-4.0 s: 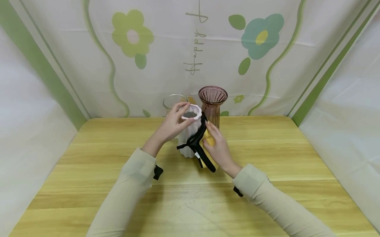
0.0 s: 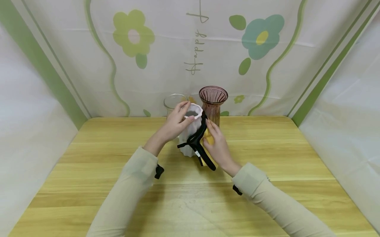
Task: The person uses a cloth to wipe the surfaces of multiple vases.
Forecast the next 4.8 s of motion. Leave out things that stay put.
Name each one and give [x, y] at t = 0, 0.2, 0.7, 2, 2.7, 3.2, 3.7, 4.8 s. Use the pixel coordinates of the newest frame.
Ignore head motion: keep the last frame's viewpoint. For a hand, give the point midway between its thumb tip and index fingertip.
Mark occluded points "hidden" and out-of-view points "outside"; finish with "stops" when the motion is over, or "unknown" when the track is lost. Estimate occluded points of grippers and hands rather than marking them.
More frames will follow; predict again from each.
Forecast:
black and yellow cloth: [199, 142] [199, 146] [200, 146] [200, 149] [200, 142] [201, 149] [199, 139] [200, 143]
right hand: [205, 129] [204, 135] [205, 135] [205, 138] [206, 130] [206, 138] [205, 128] [205, 131]

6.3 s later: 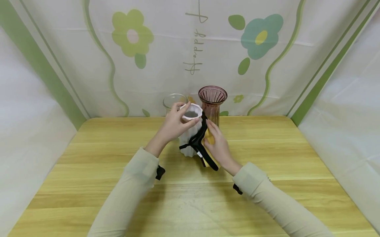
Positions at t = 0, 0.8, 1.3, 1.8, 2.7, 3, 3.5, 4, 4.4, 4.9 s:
right hand: [205, 130] [205, 136] [205, 135] [205, 128] [205, 129] [205, 128] [205, 139] [206, 129] [205, 131] [205, 139]

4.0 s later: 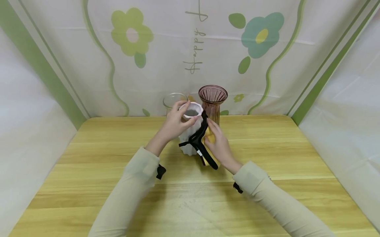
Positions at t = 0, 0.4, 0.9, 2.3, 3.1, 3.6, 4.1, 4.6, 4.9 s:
black and yellow cloth: [200, 140] [200, 143] [201, 149] [201, 149] [201, 141] [202, 149] [202, 139] [202, 142] [202, 147]
right hand: [206, 128] [206, 131] [205, 138] [206, 137] [206, 129] [206, 137] [207, 127] [207, 130] [207, 135]

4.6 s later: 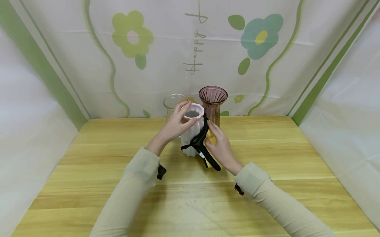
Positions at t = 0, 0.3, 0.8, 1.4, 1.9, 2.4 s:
black and yellow cloth: [202, 143] [203, 148] [202, 143] [202, 146] [205, 147] [227, 146]
left hand: [194, 109] [194, 109] [194, 108] [194, 108] [188, 104] [156, 101]
right hand: [207, 131] [207, 136] [207, 132] [207, 134] [210, 136] [229, 137]

